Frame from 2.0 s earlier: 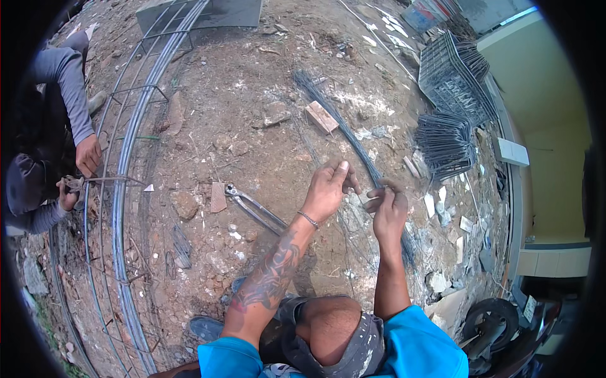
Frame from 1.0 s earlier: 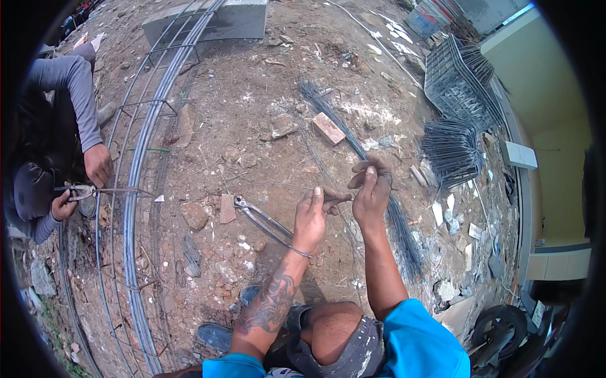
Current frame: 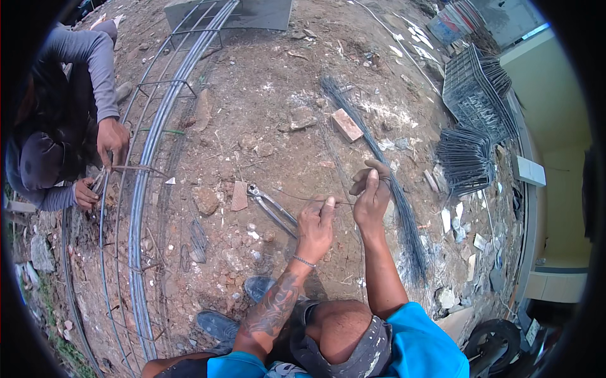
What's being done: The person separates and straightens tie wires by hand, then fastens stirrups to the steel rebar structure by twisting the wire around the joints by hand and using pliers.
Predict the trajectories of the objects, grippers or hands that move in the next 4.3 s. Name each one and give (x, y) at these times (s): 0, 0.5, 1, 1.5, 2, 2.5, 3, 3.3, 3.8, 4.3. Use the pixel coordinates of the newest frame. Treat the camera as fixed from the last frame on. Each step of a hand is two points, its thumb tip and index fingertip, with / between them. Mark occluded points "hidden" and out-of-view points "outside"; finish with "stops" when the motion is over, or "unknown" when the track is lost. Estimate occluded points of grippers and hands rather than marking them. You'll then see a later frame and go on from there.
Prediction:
thin tie wire: (343, 202) (318, 225) (305, 242) (304, 235) (303, 234) (300, 234) (303, 232) (300, 230) (301, 230) (290, 224)
left hand: (332, 196)/(337, 199) (327, 233)/(321, 221) (321, 266)/(318, 250) (315, 247)/(318, 235) (312, 246)/(311, 235) (314, 246)/(308, 244) (314, 245)/(311, 240) (312, 244)/(307, 240) (308, 241)/(304, 236) (287, 232)/(281, 228)
right hand: (377, 174)/(366, 168) (324, 211)/(317, 231) (305, 241)/(302, 256) (304, 245)/(309, 246) (297, 246)/(309, 226) (294, 241)/(300, 231) (300, 236)/(303, 229) (298, 234)/(302, 225) (298, 232)/(296, 230) (297, 222)/(300, 211)

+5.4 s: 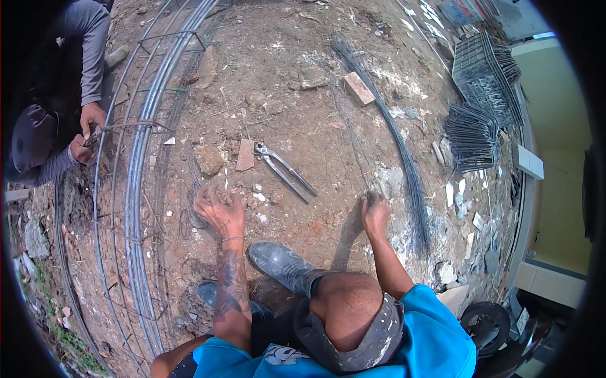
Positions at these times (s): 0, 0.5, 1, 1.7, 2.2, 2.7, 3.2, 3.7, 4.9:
thin tie wire: (364, 180) (350, 179) (330, 181) (345, 157) (364, 150) (422, 156) (414, 180) (374, 167) (355, 146)
left hand: (232, 194)/(214, 187) (303, 204)/(296, 192) (329, 193)/(337, 190) (362, 123)/(373, 123) (365, 96)/(379, 107) (374, 120)/(388, 132) (399, 152)/(408, 172) (376, 101)/(377, 117) (323, 141)/(343, 145)
right hand: (367, 200)/(372, 193) (348, 188)/(348, 189) (347, 179)/(330, 179) (348, 188)/(321, 198) (372, 193)/(377, 227) (498, 200)/(495, 181) (449, 169)/(444, 159) (389, 197)/(381, 225) (412, 142)/(406, 139)

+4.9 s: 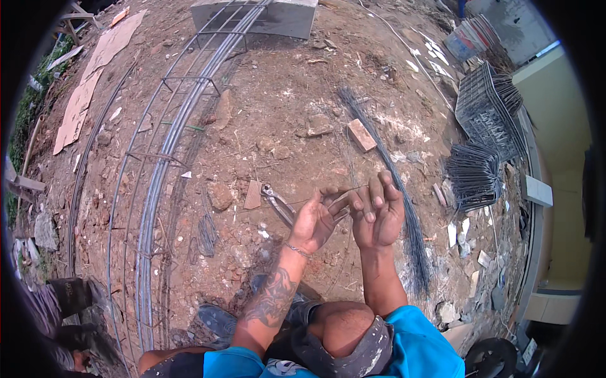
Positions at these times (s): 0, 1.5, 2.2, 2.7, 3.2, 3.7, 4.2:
thin tie wire: (345, 191) (310, 235) (299, 222) (301, 219) (206, 230) (201, 234) hidden
left hand: (319, 186)/(337, 190) (316, 254)/(311, 234) (300, 229)/(310, 244) (298, 227)/(308, 246) (223, 229)/(213, 237) (204, 236)/(188, 241) (209, 224)/(191, 224)
right hand: (395, 186)/(387, 184) (306, 238)/(304, 250) (297, 216)/(302, 208) (300, 217)/(303, 205) (292, 221)/(297, 209) (363, 235)/(369, 230) (366, 227)/(372, 226)

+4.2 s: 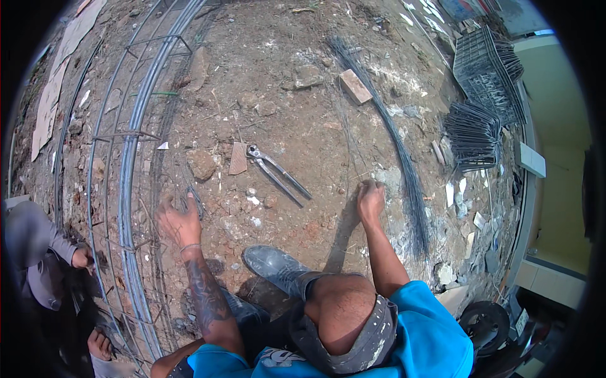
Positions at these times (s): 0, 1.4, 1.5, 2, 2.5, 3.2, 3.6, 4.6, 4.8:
thin tie wire: (363, 170) (345, 140) (359, 133) (410, 133) (371, 176) (386, 162) (392, 143) (316, 185) (332, 184)
left hand: (194, 196)/(175, 199) (314, 48)/(335, 44) (307, 60)/(332, 59) (379, 91)/(386, 125) (391, 109)/(383, 133) (406, 129)/(395, 153) (335, 100)/(342, 124) (333, 129)/(338, 149) (341, 179)/(334, 181)
right hand: (364, 184)/(370, 182) (367, 183)/(369, 219) (415, 181)/(408, 202) (454, 145)/(449, 130) (374, 195)/(365, 225) (395, 173)/(372, 183) (442, 167)/(432, 178) (326, 189)/(323, 213) (340, 174)/(335, 197)

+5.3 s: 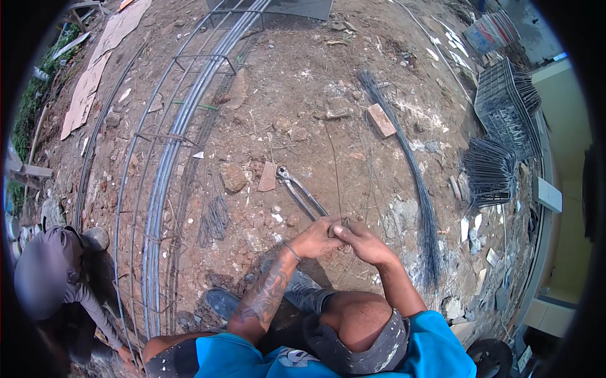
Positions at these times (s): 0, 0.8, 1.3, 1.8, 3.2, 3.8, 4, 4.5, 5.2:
thin tie wire: (339, 223) (341, 223) (333, 227) (328, 229) hidden hidden hidden hidden hidden
thin tie wire: hidden hidden hidden hidden (363, 209) (355, 206) (352, 191) (397, 192) (406, 186)
left hand: (348, 242)/(352, 226) (341, 232)/(340, 222) (333, 229)/(334, 230) (331, 231)/(330, 231) (280, 224)/(263, 213) (358, 216)/(359, 224) (360, 193)/(365, 205) (405, 179)/(412, 193) (414, 123)/(432, 138)
right hand: (340, 227)/(334, 233) (337, 229)/(343, 211) (330, 221)/(334, 214) (325, 225)/(330, 218) (363, 220)/(370, 222) (353, 185)/(354, 191) (371, 180)/(353, 186) (380, 227)/(376, 250) (411, 217)/(406, 225)

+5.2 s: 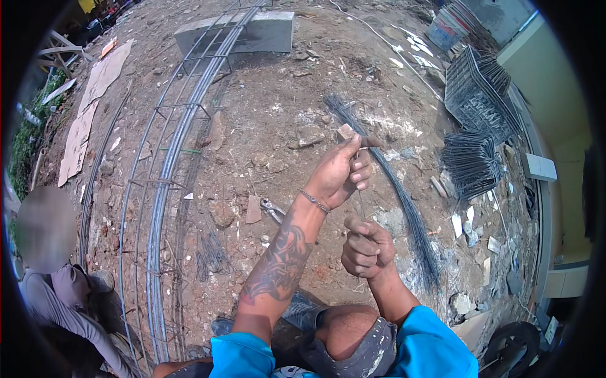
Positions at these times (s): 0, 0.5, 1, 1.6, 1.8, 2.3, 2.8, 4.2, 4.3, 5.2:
thin tie wire: (359, 194) (414, 175) (356, 190) (360, 177) (360, 192) (345, 203) (330, 203) (310, 245) (309, 246) (208, 254)
left hand: (358, 135)/(380, 145) (359, 142)/(372, 159) (369, 137)/(357, 159) (311, 168)/(325, 183) (311, 172)/(324, 192) (323, 155)/(319, 174) (299, 184)/(318, 197) (314, 249)/(311, 248) (313, 250)/(311, 249) (220, 259)/(204, 266)
right hand: (369, 221)/(363, 229) (484, 180)/(496, 156) (354, 212)/(335, 236) (409, 159)/(415, 150) (391, 164)/(388, 157) (355, 218)/(343, 238) (354, 174)/(348, 180) (309, 242)/(311, 237) (307, 241)/(311, 238) (358, 233)/(362, 228)

